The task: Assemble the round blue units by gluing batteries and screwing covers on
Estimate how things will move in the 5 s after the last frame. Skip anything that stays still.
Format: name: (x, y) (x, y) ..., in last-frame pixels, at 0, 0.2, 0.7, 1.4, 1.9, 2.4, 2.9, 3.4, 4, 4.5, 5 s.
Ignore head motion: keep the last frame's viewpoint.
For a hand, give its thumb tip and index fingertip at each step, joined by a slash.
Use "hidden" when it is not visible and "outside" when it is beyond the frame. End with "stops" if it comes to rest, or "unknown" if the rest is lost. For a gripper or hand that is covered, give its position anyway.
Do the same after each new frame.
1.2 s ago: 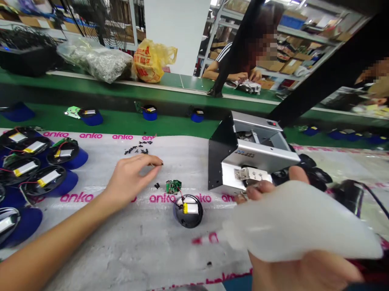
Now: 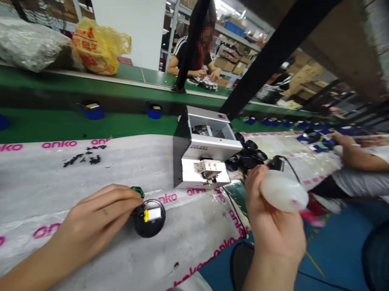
white glue bottle with pink nozzle: (284, 193) (258, 183) (249, 181) stops
green circuit board with grey back: (137, 192) (137, 192) (137, 192) (132, 203) (135, 202) (136, 207) (166, 217) (168, 217) (160, 212) (152, 211) (153, 212)
small black plastic button: (125, 179) (127, 180) (124, 183) (120, 188) (121, 189) (144, 196) (166, 203) (169, 202) hidden hidden hidden
left hand: (129, 207)/(146, 205) (114, 193)/(128, 188) (106, 169)/(107, 165) (122, 186)/(125, 183) (125, 181)/(123, 200) (130, 192)/(135, 209) (158, 236)/(169, 200) (153, 203)/(157, 213) (158, 204)/(146, 194) (145, 221)/(157, 194) (149, 206)/(158, 193)
right hand: (280, 185)/(267, 171) (245, 182)/(238, 169) (129, 204)/(131, 179) (138, 213)/(136, 202) (141, 211)/(139, 200) (148, 211)/(133, 188) (160, 227)/(159, 199) (163, 230)/(165, 202) (162, 223)/(155, 198) (159, 221)/(144, 211) (155, 222)/(145, 205)

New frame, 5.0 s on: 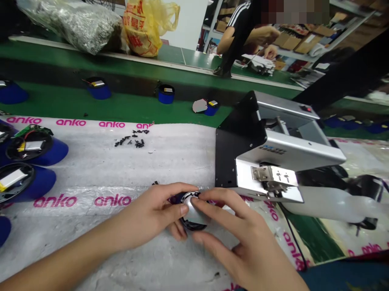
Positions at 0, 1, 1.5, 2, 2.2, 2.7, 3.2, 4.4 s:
round blue unit with battery: (192, 209) hidden hidden hidden (195, 218) (191, 218) (189, 218) (180, 220)
round black cover: hidden hidden hidden outside (292, 277) (230, 231) (222, 232) (193, 222)
right hand: (200, 224)/(191, 203) outside (344, 184)/(345, 178) outside (265, 278)/(286, 226) (217, 242)/(231, 213) (218, 244)/(218, 214) (199, 235)/(186, 205)

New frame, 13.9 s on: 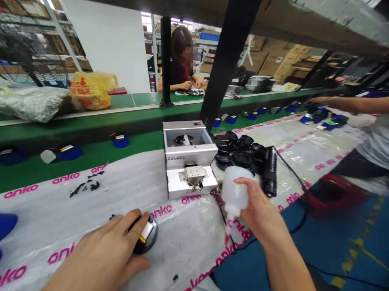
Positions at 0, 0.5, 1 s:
white glue bottle with pink nozzle: (236, 192) (195, 201) (201, 198)
left hand: (141, 250)/(151, 220) (157, 264)/(161, 218) (157, 262)/(161, 217)
right hand: (255, 180)/(239, 178) (192, 219)/(208, 161) (196, 195)/(208, 170)

